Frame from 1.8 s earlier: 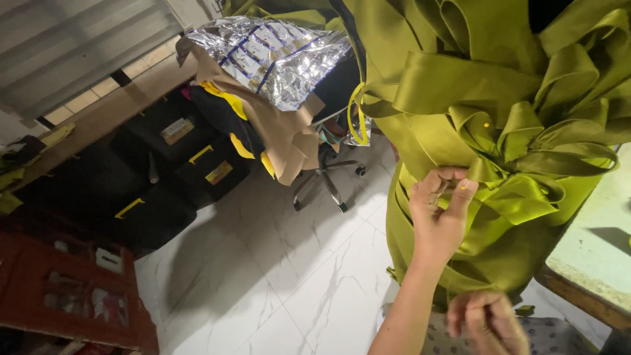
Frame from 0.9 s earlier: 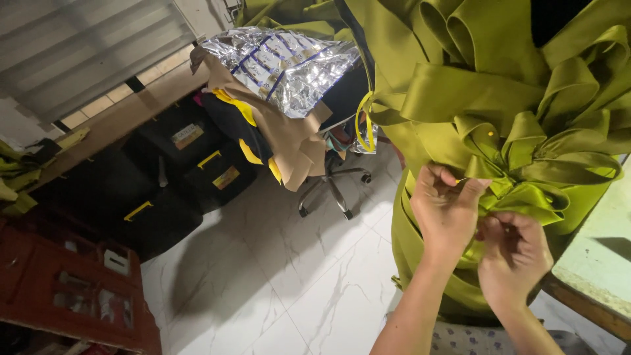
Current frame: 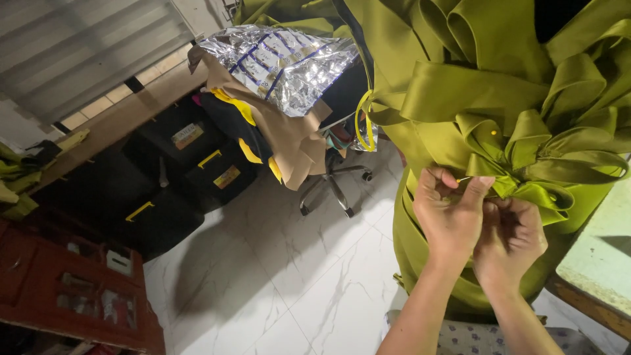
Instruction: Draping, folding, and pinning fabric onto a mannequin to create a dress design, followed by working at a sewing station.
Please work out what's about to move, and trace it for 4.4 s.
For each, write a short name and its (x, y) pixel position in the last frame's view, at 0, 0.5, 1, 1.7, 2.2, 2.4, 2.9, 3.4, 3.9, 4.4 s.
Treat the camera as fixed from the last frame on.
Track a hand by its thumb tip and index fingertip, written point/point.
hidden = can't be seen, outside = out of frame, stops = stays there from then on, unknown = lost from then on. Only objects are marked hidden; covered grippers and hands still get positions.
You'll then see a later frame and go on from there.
left hand: (487, 175)/(454, 190) (486, 174)/(455, 191) (484, 175)/(454, 193) (483, 175)/(453, 192) (481, 177)/(458, 201) (483, 177)/(458, 201) (484, 180)/(457, 204) stops
right hand: (492, 205)/(496, 212) (489, 204)/(494, 213) (491, 208)/(495, 212) (489, 207)/(493, 215) (493, 205)/(495, 213) (493, 206)/(496, 212) (492, 203)/(500, 211) (495, 200)/(507, 211) (490, 200)/(509, 224) (497, 206)/(521, 220)

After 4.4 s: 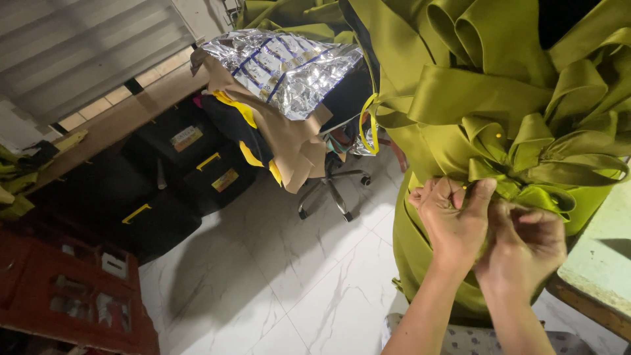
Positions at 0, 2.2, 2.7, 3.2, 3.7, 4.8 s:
sewing needle with green thread: hidden hidden hidden (533, 300) (540, 306) (499, 204)
green satin fabric loop: (485, 172) (484, 174) (482, 178) (488, 180) stops
left hand: (490, 181)/(460, 210) (493, 187)/(467, 208) (485, 190)/(459, 204) (491, 192)/(469, 203) (486, 199)/(474, 199) (483, 193)/(467, 202)

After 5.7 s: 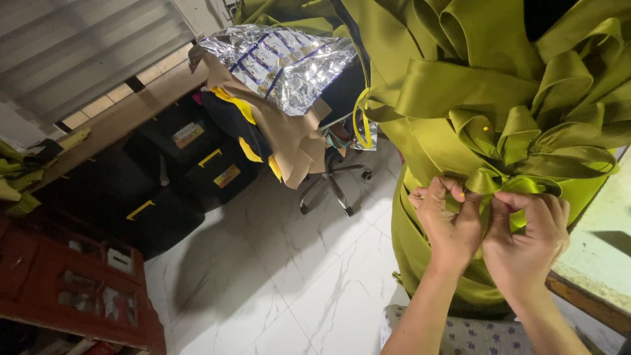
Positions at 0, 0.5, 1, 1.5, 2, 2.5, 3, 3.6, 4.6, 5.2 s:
sewing needle with green thread: (491, 195) (490, 195) (490, 194) (489, 196) (492, 195) (496, 194) (500, 194) (496, 195) hidden (489, 211)
green satin fabric loop: (482, 182) (481, 181) (481, 183) (482, 183) (469, 183) (456, 183) (487, 179) (491, 181) (497, 173) (501, 180)
left hand: (471, 194)/(460, 204) (471, 192)/(459, 207) (467, 195)/(457, 210) (470, 196)/(458, 209) (458, 200)/(456, 206) (458, 193)/(436, 213) (479, 187)/(468, 199) (477, 193)/(469, 202) (476, 191)/(465, 188) (457, 189)/(452, 182)
right hand: (505, 200)/(501, 198) (502, 201)/(499, 198) (505, 200)/(501, 198) (504, 197)/(501, 199) (456, 181)/(472, 174) outside/(616, 224) (613, 281)/(608, 233) (518, 208)/(506, 203) (535, 174)/(516, 171) (526, 188)/(515, 167)

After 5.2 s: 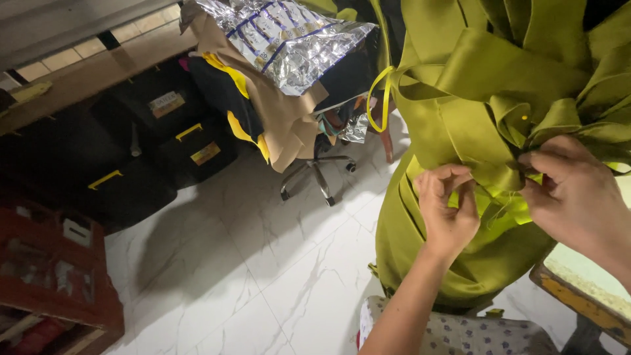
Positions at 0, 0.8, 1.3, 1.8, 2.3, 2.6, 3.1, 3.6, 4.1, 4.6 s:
sewing needle with green thread: (498, 207) hidden hidden hidden hidden (482, 198) (459, 188) (435, 179) (430, 183) (377, 189)
green satin fabric loop: (507, 178) (511, 176) (517, 185) (519, 176) (515, 183) (515, 187) (517, 186) (512, 185) (514, 182) (516, 180)
left hand: (466, 183)/(465, 175) (473, 175)/(471, 169) (473, 180)/(472, 163) (468, 189)/(468, 179) (466, 173)/(453, 175) (473, 175)/(461, 174) (469, 188)/(465, 181) (428, 180)/(416, 190) (422, 192)/(410, 199) (353, 210)/(362, 211)
right hand: (531, 188)/(522, 167) (534, 186)/(520, 168) (534, 193)/(522, 170) (538, 178)/(528, 166) (539, 177)/(524, 169) (534, 193)/(524, 180) (539, 193)/(525, 170) (535, 183)/(524, 171) stops

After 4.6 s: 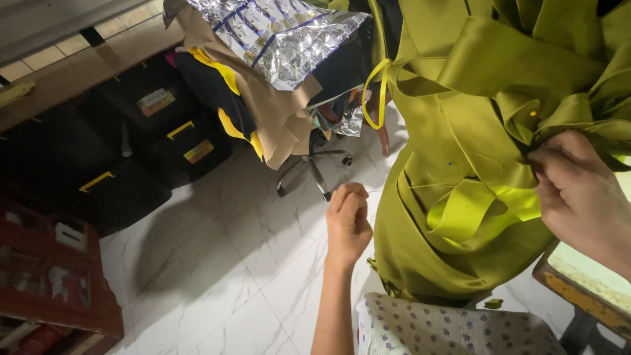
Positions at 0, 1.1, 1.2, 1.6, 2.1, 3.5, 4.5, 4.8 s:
sewing needle with green thread: (375, 190) (490, 240) (494, 242) (495, 244) (430, 191) (474, 174) (477, 177) (478, 177)
green satin fabric loop: (521, 177) (508, 169) (508, 169) (508, 169) (508, 169) (520, 177) (521, 185) (520, 178)
left hand: (350, 212)/(360, 213) (494, 249)/(477, 239) (498, 249)/(486, 241) (494, 248)/(487, 246) (437, 196)/(439, 203) (470, 174)/(474, 182) (465, 186)/(475, 182) (467, 190)/(476, 183)
right hand: (544, 180)/(526, 166) (505, 248)/(495, 249) (508, 241)/(501, 244) (507, 240)/(499, 242) (550, 176)/(547, 155) (547, 185)/(531, 160) (546, 180)/(530, 170) (547, 175)/(533, 164)

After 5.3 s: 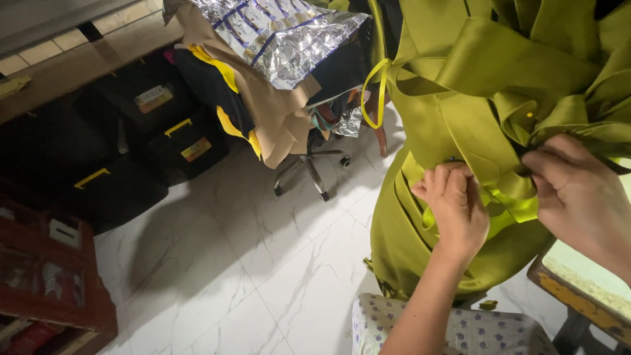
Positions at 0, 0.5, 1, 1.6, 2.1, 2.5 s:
right hand: (541, 180)/(524, 168) (547, 188)/(532, 178) (548, 185)/(526, 163) (543, 174)/(524, 167) (549, 175)/(529, 163) (544, 182)/(538, 171)

